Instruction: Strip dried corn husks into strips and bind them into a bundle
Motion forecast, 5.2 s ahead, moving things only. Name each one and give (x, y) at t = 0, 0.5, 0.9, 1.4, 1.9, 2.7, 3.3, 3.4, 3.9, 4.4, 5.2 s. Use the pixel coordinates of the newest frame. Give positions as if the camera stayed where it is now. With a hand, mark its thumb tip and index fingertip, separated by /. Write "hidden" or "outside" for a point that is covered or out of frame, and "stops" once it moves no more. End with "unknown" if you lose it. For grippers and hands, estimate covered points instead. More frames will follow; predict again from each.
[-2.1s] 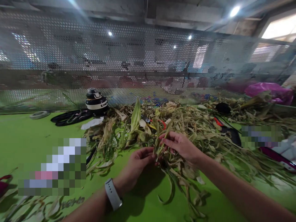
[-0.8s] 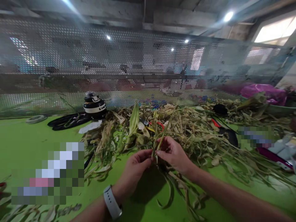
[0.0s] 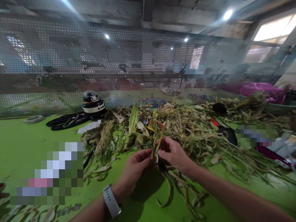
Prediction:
bundle of green corn husk strips: (156, 144) (156, 141) (159, 142) (157, 136) (152, 153) (144, 147) (146, 134) (148, 135) (142, 138) (147, 137) (131, 126)
left hand: (157, 158)/(156, 152) (157, 159)/(158, 151) (156, 158)/(157, 152) (148, 150)/(148, 141) (156, 157)/(154, 152) (128, 141)/(126, 137) (131, 135)/(133, 131) (144, 142)/(148, 141) (151, 148)/(153, 149) (154, 151)/(156, 152) (134, 136)/(136, 136)
right hand: (158, 153)/(158, 146) (156, 151)/(159, 146) (158, 149)/(159, 146) (184, 137)/(189, 123) (158, 155)/(159, 157) (158, 155)/(156, 161) (154, 151)/(155, 156) (154, 151)/(156, 155) (151, 156)/(152, 161) (151, 160)/(153, 163) (165, 139)/(161, 139)

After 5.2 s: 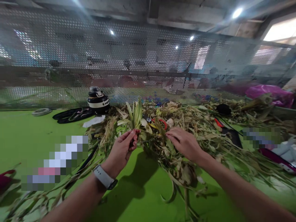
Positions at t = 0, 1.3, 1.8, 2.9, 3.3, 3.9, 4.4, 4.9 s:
bundle of green corn husk strips: (136, 122) (145, 124) (137, 118) (137, 118) (134, 115) (142, 120) (148, 128) (151, 132)
left hand: (139, 132)/(140, 132) (147, 136)/(148, 139) (139, 131)/(139, 135) (138, 131)/(138, 134) (134, 129)/(135, 130) (141, 135)/(143, 136) (147, 140)/(147, 143) (148, 143)/(149, 146)
right hand: (168, 137)/(164, 136) (148, 130)/(149, 131) (167, 137)/(170, 134) (181, 130)/(181, 134) unknown

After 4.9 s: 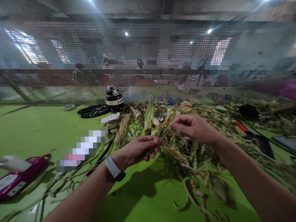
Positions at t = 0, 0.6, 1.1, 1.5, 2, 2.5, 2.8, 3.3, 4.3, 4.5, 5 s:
bundle of green corn husk strips: (164, 131) (166, 134) (163, 137) (164, 138) (162, 143) (163, 140) (164, 140) (165, 137) (177, 136) (170, 135) (152, 111)
left hand: (161, 142)/(162, 146) (161, 145)/(163, 151) (161, 144)/(162, 150) (162, 145)/(162, 151) (162, 147)/(164, 154) (163, 141)/(167, 146) (163, 146)/(164, 148) (158, 145)/(158, 149) (154, 136)/(157, 133) (148, 132)/(148, 126) (138, 122)/(137, 120)
right hand: (172, 127)/(173, 130) (175, 124)/(179, 128) (165, 139)/(170, 134) (168, 146)/(170, 146) (168, 140)/(170, 143) (167, 136)/(168, 139) (167, 135)/(168, 138) (174, 135)/(176, 138) (174, 143)/(176, 149) (182, 161)/(178, 161) (175, 145)/(171, 140)

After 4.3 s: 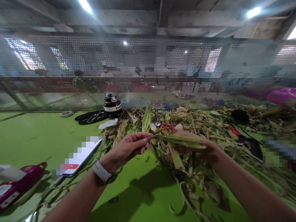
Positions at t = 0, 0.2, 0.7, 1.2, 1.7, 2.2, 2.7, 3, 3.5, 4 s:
bundle of green corn husk strips: (172, 140) (166, 139) (149, 117) (149, 135) (157, 137) (150, 135) (171, 190) (153, 118) (151, 125) (152, 134)
thin husk binding strip: hidden hidden hidden (153, 143) (154, 147) (170, 136) (169, 138) (157, 136) (154, 136) (154, 136)
left hand: (151, 140)/(153, 137) (145, 137)/(145, 131) (136, 128)/(135, 126) (152, 137)/(153, 136) (152, 144)/(155, 145) (134, 141)/(141, 138) (152, 172)/(156, 176) (149, 136)/(147, 134) (149, 136)/(147, 137) (145, 134)/(146, 137)
right hand: (169, 147)/(171, 153) (177, 164)/(173, 164) (171, 149)/(168, 144) (154, 144)/(154, 149) (166, 153)/(162, 156) (178, 141)/(178, 144) (180, 117)/(176, 120) (162, 136)/(163, 142) (159, 136)/(163, 146) (159, 137)/(161, 143)

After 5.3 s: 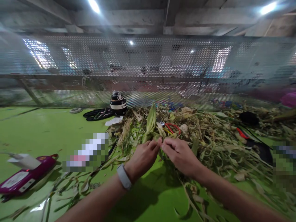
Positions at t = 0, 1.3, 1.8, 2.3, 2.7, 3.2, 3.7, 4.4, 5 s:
bundle of green corn husk strips: (161, 133) (161, 126) (161, 133) (160, 133) (160, 133) (161, 133) (164, 132) (168, 135) (167, 142)
left hand: (155, 148)/(159, 147) (157, 138)/(158, 138) (158, 142)/(158, 140) (159, 142)/(157, 141) (160, 142)/(158, 141) (160, 143)/(159, 143) (164, 146)/(161, 147) (169, 152)/(168, 146) (165, 146)/(165, 144)
right hand: (164, 144)/(171, 153) (173, 138)/(169, 138) (163, 147)/(163, 149) (163, 144)/(162, 149) (162, 145)/(161, 148) (166, 145)/(166, 149) (169, 143)/(169, 145) (170, 143)/(170, 146) (170, 142)/(172, 143)

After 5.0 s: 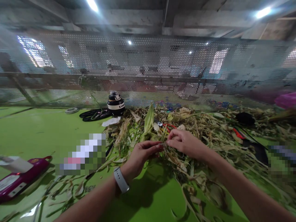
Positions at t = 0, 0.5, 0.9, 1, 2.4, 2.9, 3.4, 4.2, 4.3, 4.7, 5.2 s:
bundle of green corn husk strips: (165, 143) (161, 142) (157, 144) (157, 143) (167, 166) (165, 163) (165, 164) (164, 163) (165, 163) (166, 163) (163, 162)
left hand: (162, 147)/(162, 144) (161, 145)/(160, 146) (158, 144)/(157, 147) (159, 144)/(157, 147) (169, 162)/(168, 165) (166, 156)/(165, 159) (165, 158)/(165, 159) (163, 159)/(163, 155) (163, 160)/(163, 155) (164, 162)/(164, 156) (163, 156)/(164, 153)
right hand: (168, 143)/(169, 144) (162, 141)/(167, 147) (156, 142)/(160, 150) (158, 139)/(162, 147) (162, 141)/(172, 147) (164, 147)/(176, 153) (169, 154)/(174, 162) (171, 157)/(176, 165) (174, 158)/(172, 158) (168, 165)/(166, 155) (173, 163)/(169, 157)

